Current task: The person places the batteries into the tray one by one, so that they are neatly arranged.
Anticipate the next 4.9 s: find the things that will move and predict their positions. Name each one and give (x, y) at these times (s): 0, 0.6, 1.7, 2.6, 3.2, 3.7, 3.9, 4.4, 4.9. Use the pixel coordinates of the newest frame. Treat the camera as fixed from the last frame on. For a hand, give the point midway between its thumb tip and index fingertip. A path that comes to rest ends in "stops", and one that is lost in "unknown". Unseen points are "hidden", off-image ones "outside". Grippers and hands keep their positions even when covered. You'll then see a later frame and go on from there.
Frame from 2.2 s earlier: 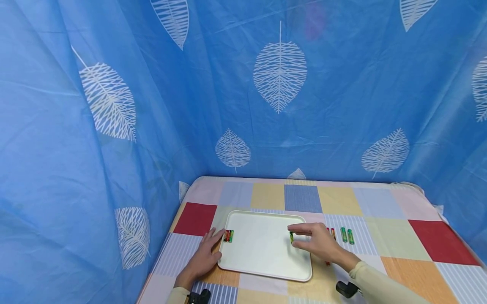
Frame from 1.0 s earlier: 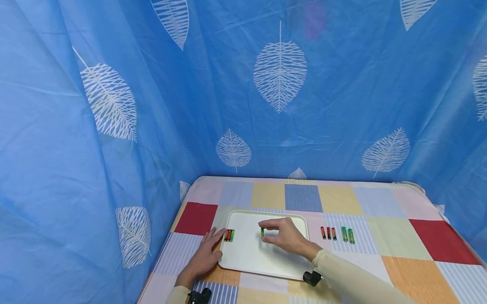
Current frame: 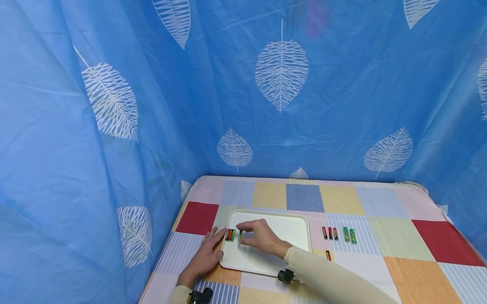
right hand: (239, 236) (236, 234) (237, 233) (251, 233) (269, 231) (289, 231) (296, 231) (312, 234) (330, 249)

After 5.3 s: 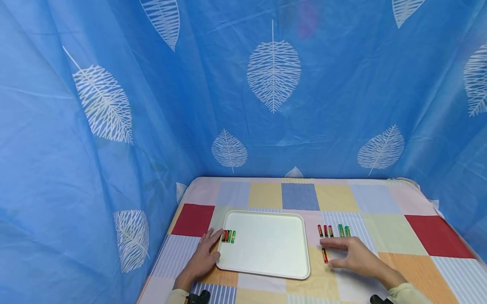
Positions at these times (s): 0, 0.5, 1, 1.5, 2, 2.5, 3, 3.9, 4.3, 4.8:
red and black battery: (325, 255) (325, 255) (324, 254) (322, 250) (312, 242) (297, 237) (285, 234) (262, 231) (252, 230) (241, 232)
right hand: (325, 254) (324, 255) (323, 254) (322, 251) (313, 242) (298, 237) (286, 234) (260, 233) (251, 232) (240, 233)

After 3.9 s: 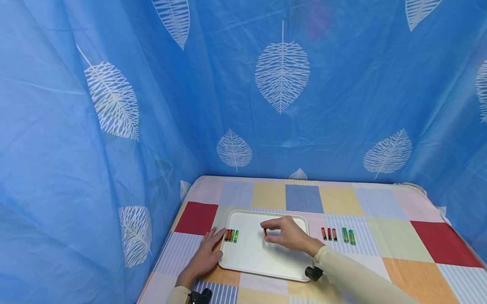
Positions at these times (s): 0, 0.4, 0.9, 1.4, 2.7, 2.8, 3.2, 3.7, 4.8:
red and black battery: (266, 232) (256, 231) (245, 232) (240, 235) stops
right hand: (264, 234) (255, 233) (243, 234) (238, 235) (235, 236) (236, 236) (239, 235) (249, 233) (286, 228)

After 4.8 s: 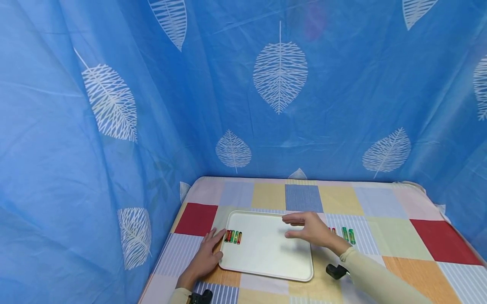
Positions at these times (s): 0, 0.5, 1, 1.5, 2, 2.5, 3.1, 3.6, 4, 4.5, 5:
large green battery: (352, 236) (352, 236) (352, 236) (352, 236) (352, 236) (352, 236) (356, 234) (347, 233) (330, 233) (309, 233) (290, 234)
right hand: (286, 228) (310, 227) (337, 226) (355, 231) (356, 236) (351, 235) (355, 235) (346, 232) (331, 231) (310, 233) (291, 233)

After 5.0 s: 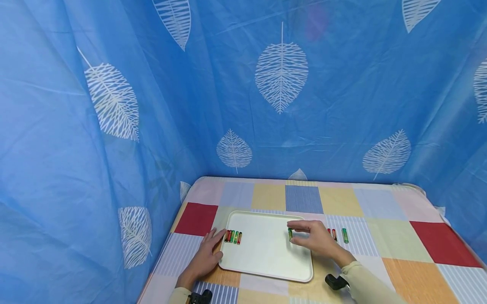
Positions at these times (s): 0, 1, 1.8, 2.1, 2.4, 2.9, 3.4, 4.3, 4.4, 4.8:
large green battery: (291, 234) (257, 229) (246, 238) stops
right hand: (291, 233) (257, 230) (244, 237) (241, 238) (239, 238) (240, 237) (252, 231) (293, 224) (298, 223) (315, 221)

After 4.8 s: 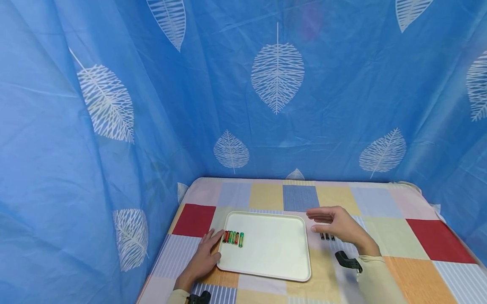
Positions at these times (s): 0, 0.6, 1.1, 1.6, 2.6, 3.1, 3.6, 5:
large green battery: (343, 234) (343, 234) (343, 234) (343, 234) (344, 233) (341, 232) (328, 231) (261, 235)
right hand: (312, 221) (338, 224) (343, 231) (345, 233) (342, 234) (341, 233) (328, 230) (261, 236)

